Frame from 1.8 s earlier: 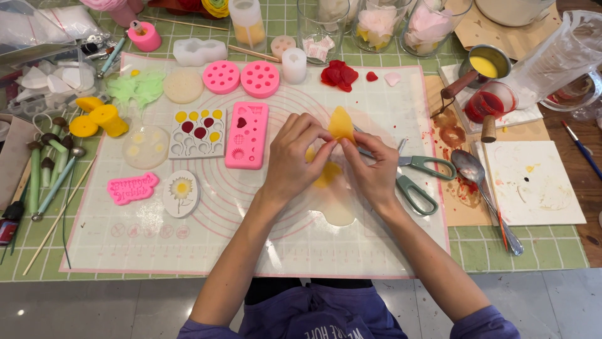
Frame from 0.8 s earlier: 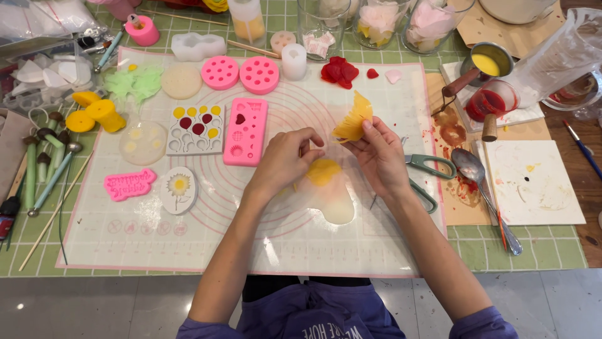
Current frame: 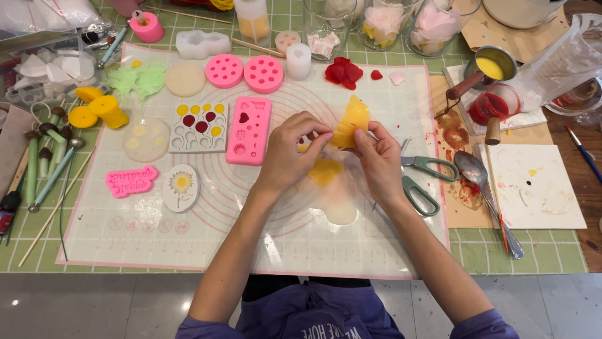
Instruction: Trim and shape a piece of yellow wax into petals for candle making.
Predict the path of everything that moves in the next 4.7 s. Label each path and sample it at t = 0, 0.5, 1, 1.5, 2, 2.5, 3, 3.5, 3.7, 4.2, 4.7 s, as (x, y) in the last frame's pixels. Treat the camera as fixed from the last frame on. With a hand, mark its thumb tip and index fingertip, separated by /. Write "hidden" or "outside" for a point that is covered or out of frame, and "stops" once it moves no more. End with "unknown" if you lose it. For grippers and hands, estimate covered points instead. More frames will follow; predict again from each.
fringed yellow wax strip: (352, 123) (356, 118) (358, 117) (370, 114) (353, 123) (349, 127) (349, 126) (349, 133) (353, 132) (347, 133) (349, 136)
left hand: (329, 137)/(328, 133) (335, 141)/(334, 137) (340, 143)/(342, 139) (317, 161)/(312, 156) (325, 128)/(326, 121) (331, 131)/(330, 108) (331, 131)/(329, 108) (331, 133)/(329, 111) (336, 135)/(335, 112) (339, 141)/(339, 129) (332, 132)/(336, 131)
right hand: (361, 131)/(354, 126) (355, 135)/(358, 126) (355, 133)/(358, 125) (370, 127)/(369, 114) (354, 135)/(352, 121) (345, 141)/(347, 125) (344, 142)/(349, 123) (354, 138)/(348, 127) (359, 137)/(348, 134) (361, 137)/(349, 127) (365, 133)/(352, 128)

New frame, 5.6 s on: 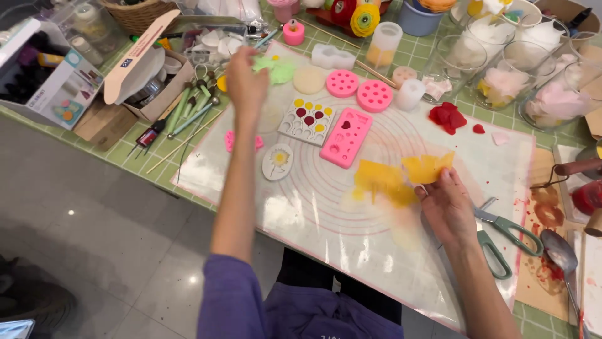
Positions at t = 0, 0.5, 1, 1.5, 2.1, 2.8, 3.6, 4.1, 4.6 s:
fringed yellow wax strip: (426, 168) (432, 179) (442, 181) (471, 175) (444, 184) (463, 173) (472, 178) (466, 174) (435, 170)
yellow wax cylinder: (299, 84) (318, 84) (466, 164) (466, 155) (457, 162) (455, 157) (463, 166) (453, 170) (433, 177)
left hand: (264, 71)/(255, 53) (324, 98)/(311, 63) (447, 179)/(455, 141) (439, 190)/(451, 144) (435, 179)/(435, 148) (440, 178)/(440, 148) (433, 177)/(443, 158) (431, 168)/(441, 153) (421, 176)/(424, 166)
right hand: (446, 172)/(438, 165) (440, 184)/(433, 174) (459, 187)/(459, 177) (462, 180)/(467, 174) (463, 181)/(465, 180) (461, 183)/(466, 162) (433, 183)/(457, 154) (436, 183)/(442, 164) (415, 183)/(419, 166)

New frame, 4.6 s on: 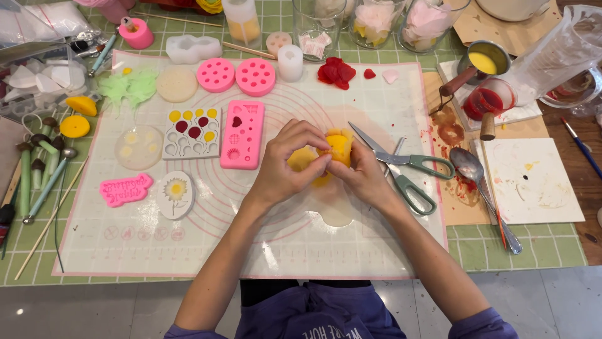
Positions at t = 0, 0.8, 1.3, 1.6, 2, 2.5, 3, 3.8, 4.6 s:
fringed yellow wax strip: (340, 145) (336, 148) (335, 150) (337, 150) (338, 150) (339, 152) (339, 152) (348, 138) (369, 159)
yellow wax cylinder: (339, 154) (335, 158) (336, 160) (337, 160) (339, 160) (340, 161) (343, 161) (346, 148) (367, 141)
left hand: (325, 160)/(324, 149) (319, 157)/(320, 146) (317, 161)/(314, 155) (320, 156)/(317, 151) (319, 158)/(318, 151) (319, 163)/(317, 156) (322, 165)/(318, 157) (305, 136)/(292, 142) (310, 138)/(300, 142)
right hand: (327, 162)/(326, 142) (324, 165)/(325, 145) (322, 169)/(326, 146) (325, 168)/(326, 148) (325, 167)/(327, 147) (325, 170)/(331, 146) (326, 171)/(337, 149) (338, 152)/(334, 136) (341, 152)/(367, 113)

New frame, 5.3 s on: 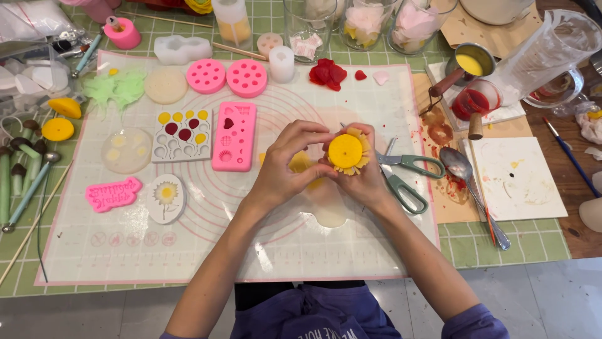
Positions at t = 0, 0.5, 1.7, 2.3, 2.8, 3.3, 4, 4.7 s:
fringed yellow wax strip: (358, 165) (354, 154) (345, 129) (333, 121) (338, 121) (351, 141) (353, 143) (343, 147)
yellow wax cylinder: (345, 152) (338, 154) (331, 142) (328, 137) (327, 135) (332, 144) (335, 146) (327, 150)
left hand: (334, 177)/(331, 139) (339, 185)/(334, 130) (326, 160)/(325, 124) (325, 156)/(322, 125) (326, 154)/(318, 122) (322, 159)/(319, 127) (326, 160)/(326, 124) (337, 192)/(324, 130)
right hand: (321, 165)/(345, 132) (324, 173)/(326, 139) (330, 162)/(337, 128) (343, 144)/(335, 132) (335, 152)/(334, 134) (342, 160)/(348, 126) (339, 164)/(337, 126) (329, 167)/(332, 134)

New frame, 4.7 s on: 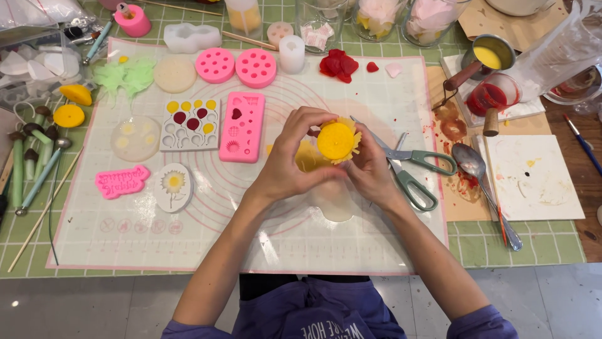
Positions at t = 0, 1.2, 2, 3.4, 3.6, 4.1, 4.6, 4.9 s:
fringed yellow wax strip: (353, 138) (369, 126) (372, 118) (343, 130) (341, 130) (341, 131) (342, 132) (345, 127)
yellow wax cylinder: (336, 141) (350, 131) (355, 130) (349, 140) stops
left hand: (345, 184)/(334, 121) (345, 157)/(337, 131) (348, 158)/(331, 128) (323, 143)/(321, 137) (320, 139)/(319, 133) (331, 150)/(320, 135) (321, 141)/(319, 136) (273, 116)/(279, 129)
right hand: (337, 159)/(341, 126) (353, 151)/(350, 118) (359, 148)/(351, 114) (334, 149)/(346, 114) (333, 149)/(344, 115) (334, 149)/(345, 115) (332, 149)/(344, 114) (339, 144)/(342, 115)

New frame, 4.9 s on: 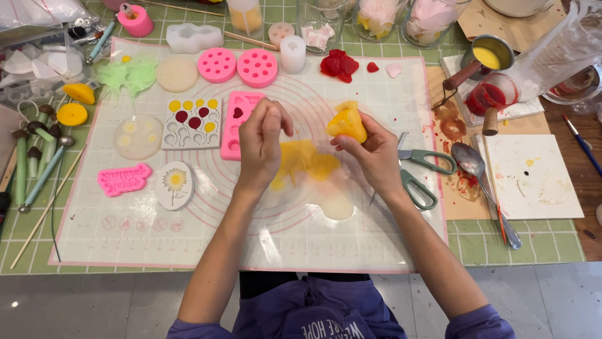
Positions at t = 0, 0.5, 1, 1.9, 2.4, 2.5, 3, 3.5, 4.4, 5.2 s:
fringed yellow wax strip: (346, 122) (342, 127) (345, 124) (343, 125) (344, 126) (343, 126) (344, 126) (345, 124) (377, 100) (382, 121)
yellow wax cylinder: (353, 133) (351, 137) (350, 135) (343, 139) (344, 141) (343, 141) (343, 141) (344, 138) (316, 128) (340, 139)
left hand: (275, 111)/(280, 124) (328, 144)/(324, 125) (323, 141)/(327, 128) (323, 131)/(329, 117) (326, 135)/(328, 131) (325, 133)/(326, 130) (327, 136)/(328, 127) (321, 133)/(327, 114) (318, 133)/(318, 106) (368, 120)/(363, 123)
right hand: (341, 139)/(343, 111) (336, 145)/(346, 111) (343, 141)/(341, 119) (348, 133)/(332, 126) (345, 135)/(333, 128) (345, 136)/(332, 128) (343, 135)/(333, 126) (346, 134)/(335, 123) (379, 115)/(367, 97) (392, 133)/(378, 106)

